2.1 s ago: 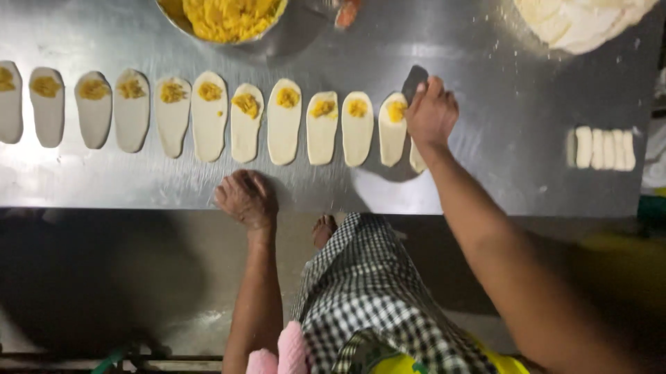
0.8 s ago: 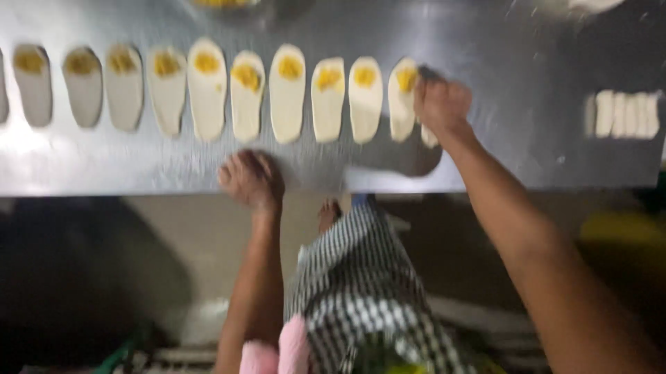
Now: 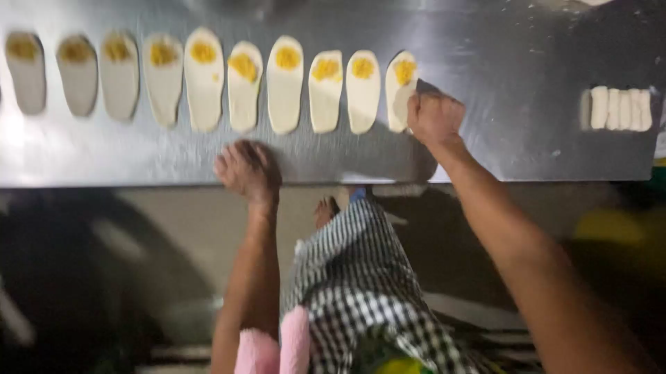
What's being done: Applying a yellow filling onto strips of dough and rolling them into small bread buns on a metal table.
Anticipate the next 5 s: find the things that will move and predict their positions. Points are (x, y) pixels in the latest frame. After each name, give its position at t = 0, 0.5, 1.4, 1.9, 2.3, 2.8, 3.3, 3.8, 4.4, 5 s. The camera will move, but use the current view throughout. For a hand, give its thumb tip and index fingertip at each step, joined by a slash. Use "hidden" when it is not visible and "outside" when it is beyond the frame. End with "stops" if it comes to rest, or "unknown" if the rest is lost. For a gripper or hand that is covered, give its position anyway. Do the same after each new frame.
filled dough strip: (427, 114) (415, 173) (520, 157) (644, 114) stops
filled dough strip: (400, 92) (400, 92) (400, 92) (400, 92) (401, 142) (405, 149) (407, 149) (430, 144) (439, 139) (465, 101)
left hand: (255, 147)/(247, 148) (254, 146)/(246, 149) (253, 165)/(247, 167) (381, 121)/(390, 110) (406, 107)/(409, 105) (394, 155)/(402, 145) (410, 139)/(401, 132) (430, 134)/(426, 126) (434, 155)/(438, 135) (294, 138)/(289, 128)
right hand: (415, 96)/(422, 109) (393, 182)/(418, 153) (530, 166)/(540, 161) (538, 133)/(541, 127) (432, 109)/(420, 101) (428, 160)/(420, 150) (414, 143)/(421, 137) (443, 147)/(444, 137) (434, 156)/(440, 138) (462, 57)/(473, 49)

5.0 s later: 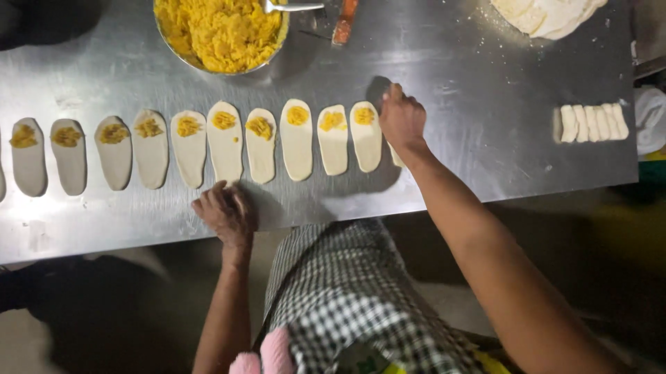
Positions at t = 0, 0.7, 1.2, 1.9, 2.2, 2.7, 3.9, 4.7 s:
filled dough strip: (398, 133) (399, 142) (394, 130) (391, 133) (396, 133) (394, 171) (584, 151) (584, 151)
filled dough strip: (365, 136) (365, 136) (365, 136) (365, 136) (365, 136) (365, 136) (365, 136) (356, 175)
left hand: (238, 192)/(231, 183) (246, 188)/(239, 185) (242, 186)/(235, 184) (244, 182)/(236, 181) (241, 183)/(233, 180) (246, 184)/(237, 182) (327, 141)/(331, 131) (334, 177)/(339, 166)
right hand: (388, 95)/(395, 86) (388, 106)/(401, 124) (382, 103)/(392, 119) (386, 114)/(395, 127) (387, 118)/(396, 124) (380, 161)/(403, 132) (461, 138)/(462, 119) (366, 167)/(354, 164)

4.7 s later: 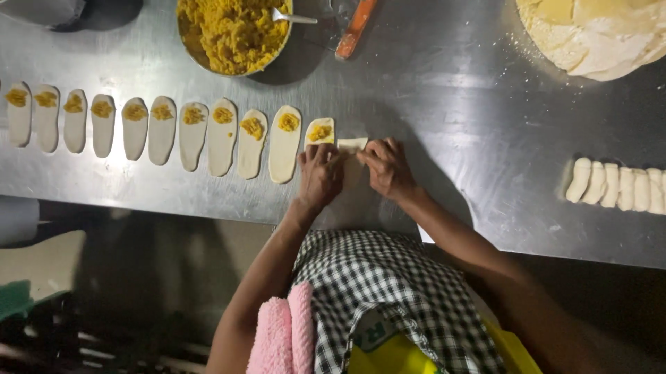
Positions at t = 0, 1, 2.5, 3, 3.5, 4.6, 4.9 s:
filled dough strip: (353, 157) (371, 148) (397, 115) (396, 118) (399, 114) (400, 150) (453, 149)
left hand: (339, 165)/(345, 155) (366, 170)/(366, 156) (259, 142)/(253, 138) (263, 146)/(254, 141) (264, 149)/(258, 144) (266, 154)/(262, 149) (268, 157)/(266, 156)
right hand: (371, 160)/(360, 156) (383, 163)/(378, 154) (389, 88)/(397, 102) (390, 100)/(398, 111) (390, 100)/(396, 113) (381, 155)/(411, 129) (453, 166)/(463, 152)

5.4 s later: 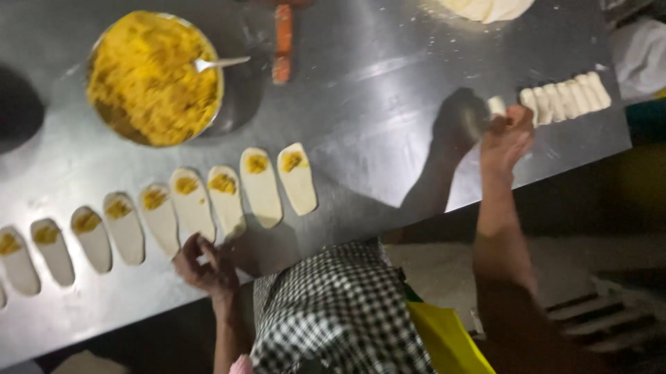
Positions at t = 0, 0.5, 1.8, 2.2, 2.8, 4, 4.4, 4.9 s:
filled dough strip: (497, 111) (537, 100) stops
filled dough strip: (298, 179) (298, 179) (314, 196) (306, 192) (317, 158) (318, 147) (312, 148) (321, 155)
left hand: (201, 241)/(198, 239) (271, 174)/(272, 165) (301, 195)/(291, 186) (306, 206)/(303, 192) (203, 233)/(193, 225) (207, 219)/(201, 219) stops
right hand: (501, 116)/(507, 110) (397, 144)/(392, 135) (325, 186)/(323, 177) (311, 207)/(307, 190) (296, 126)/(301, 122) (297, 123)/(310, 131) (295, 130)/(310, 139) (297, 139)/(310, 141)

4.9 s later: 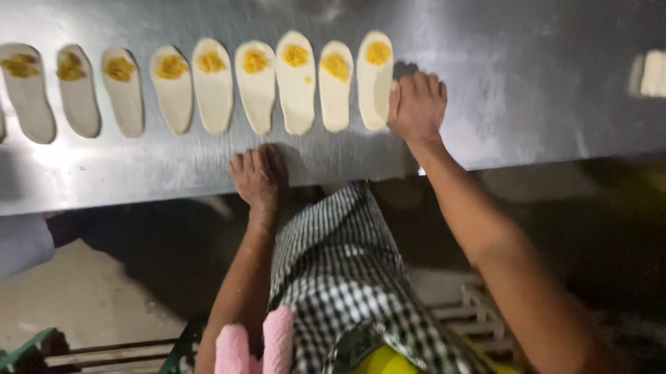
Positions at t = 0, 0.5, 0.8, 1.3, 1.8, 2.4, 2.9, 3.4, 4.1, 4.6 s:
filled dough strip: (412, 108) (401, 149) (407, 108) (582, 105) (651, 92) stops
filled dough strip: (375, 80) (375, 80) (375, 80) (375, 80) (375, 80) (344, 147) (363, 149) (368, 159) (366, 147) (390, 106)
left hand: (272, 151)/(265, 150) (271, 154)/(265, 153) (264, 153)/(262, 155) (258, 163)/(256, 166) (271, 140)/(267, 124) (335, 99)/(337, 93) (350, 140)/(350, 132) (356, 136)/(350, 123) (352, 173)/(354, 156) (239, 166)/(231, 162)
right hand: (390, 84)/(400, 90) (375, 148)/(405, 116) (380, 79)/(421, 41) (587, 116)/(608, 116) (587, 85)/(600, 75) (360, 100)/(358, 94) (390, 133)/(377, 117) (379, 131)/(384, 123) (381, 153)/(379, 147) (384, 54)/(391, 48)

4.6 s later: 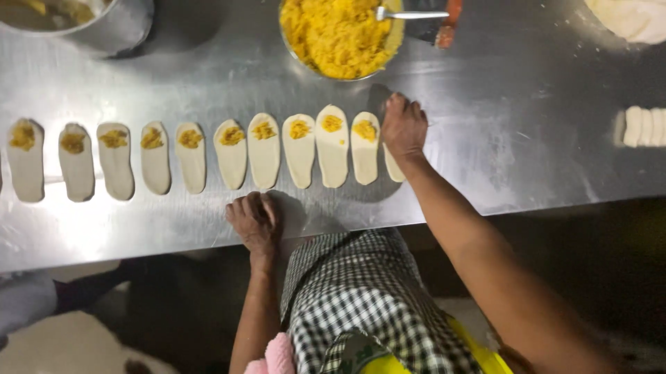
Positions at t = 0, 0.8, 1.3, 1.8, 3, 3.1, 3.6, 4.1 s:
filled dough strip: (395, 145) (398, 132) (405, 146) (405, 146) (400, 141) (402, 132) (513, 165) (660, 120)
left hand: (264, 198)/(257, 194) (271, 191)/(265, 191) (273, 187)/(268, 189) (274, 186)/(269, 188) (272, 185)/(269, 190) (273, 186)/(268, 190) (258, 192)/(258, 202) (253, 197)/(249, 198)
right hand: (388, 103)/(394, 98) (389, 105)/(396, 110) (393, 114)/(399, 121) (395, 122)/(404, 138) (383, 111)/(411, 83) (383, 96)/(415, 70) (514, 164)/(518, 154) (623, 119)/(628, 113)

